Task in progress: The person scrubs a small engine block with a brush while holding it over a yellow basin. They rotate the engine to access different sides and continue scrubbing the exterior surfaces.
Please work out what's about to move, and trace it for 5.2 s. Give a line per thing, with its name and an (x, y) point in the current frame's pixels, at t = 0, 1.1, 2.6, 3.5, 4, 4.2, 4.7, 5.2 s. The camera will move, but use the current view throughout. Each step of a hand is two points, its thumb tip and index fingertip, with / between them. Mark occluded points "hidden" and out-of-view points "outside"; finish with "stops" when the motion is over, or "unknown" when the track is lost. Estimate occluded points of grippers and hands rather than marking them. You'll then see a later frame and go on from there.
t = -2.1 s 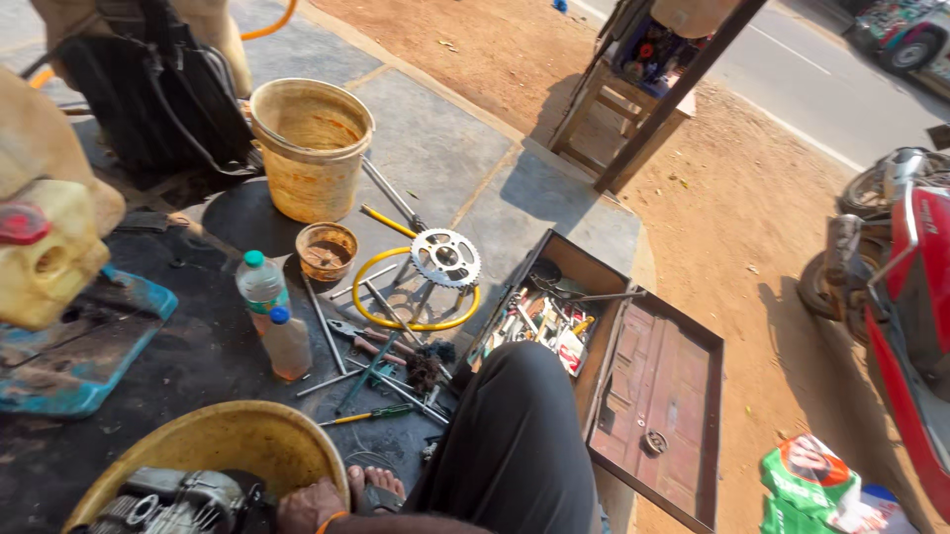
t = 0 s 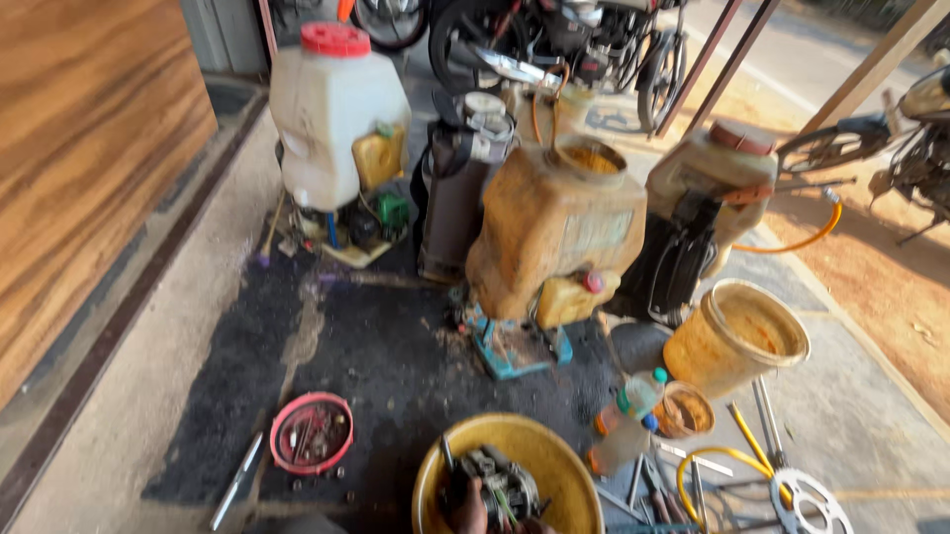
small metal engine block: (494, 482) (491, 497) (524, 474) (484, 481) (497, 471) (500, 488) (493, 474) (483, 476)
green toothbrush: (505, 512) (513, 517) hidden (522, 506) (510, 497) (518, 507) (529, 527) outside
left hand: (474, 459)/(479, 477) (471, 484)/(475, 500) (564, 478)/(532, 477) (476, 471)/(462, 472) (520, 464)/(501, 473) (484, 472)/(467, 483) (476, 474)/(461, 476) (455, 481)/(458, 486)
right hand: (512, 526)/(505, 525) outside (567, 528)/outside (525, 519)/(527, 528) (510, 505)/(513, 522) (523, 517)/(523, 529) outside outside

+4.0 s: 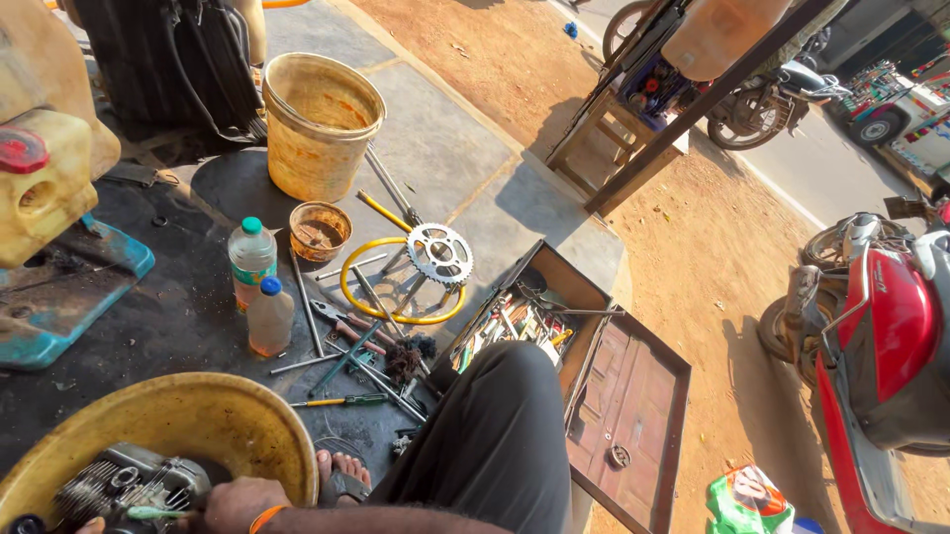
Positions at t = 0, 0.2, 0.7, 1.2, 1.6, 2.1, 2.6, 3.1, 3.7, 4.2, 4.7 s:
small metal engine block: (126, 488) (156, 488) (121, 500) (112, 509) (112, 507) (136, 491) (147, 484) (149, 484) (147, 468) (143, 473) (130, 482)
green toothbrush: (157, 513) (183, 501) (222, 490) (253, 481) (166, 502) (187, 497) (209, 476) (214, 465) (240, 396) (238, 449) (187, 496)
left hand: (150, 456)/(139, 479) (110, 503)/(102, 528) (86, 533)/outside outside outside (102, 533)/(91, 532) (122, 516)/(121, 513) (117, 512)/(103, 518) (78, 489)/(80, 503) (93, 484)/(79, 522) (87, 494)/(64, 533)
right hand: (159, 528)/(188, 523) (195, 507)/(212, 506) (255, 464)/(261, 454) (278, 490)/(282, 485) (188, 509)/(204, 520) (213, 500)/(233, 500) (236, 491)/(242, 486) (242, 465)/(264, 462) (260, 409)/(266, 410) (252, 450)/(261, 443) (214, 481)/(229, 476)

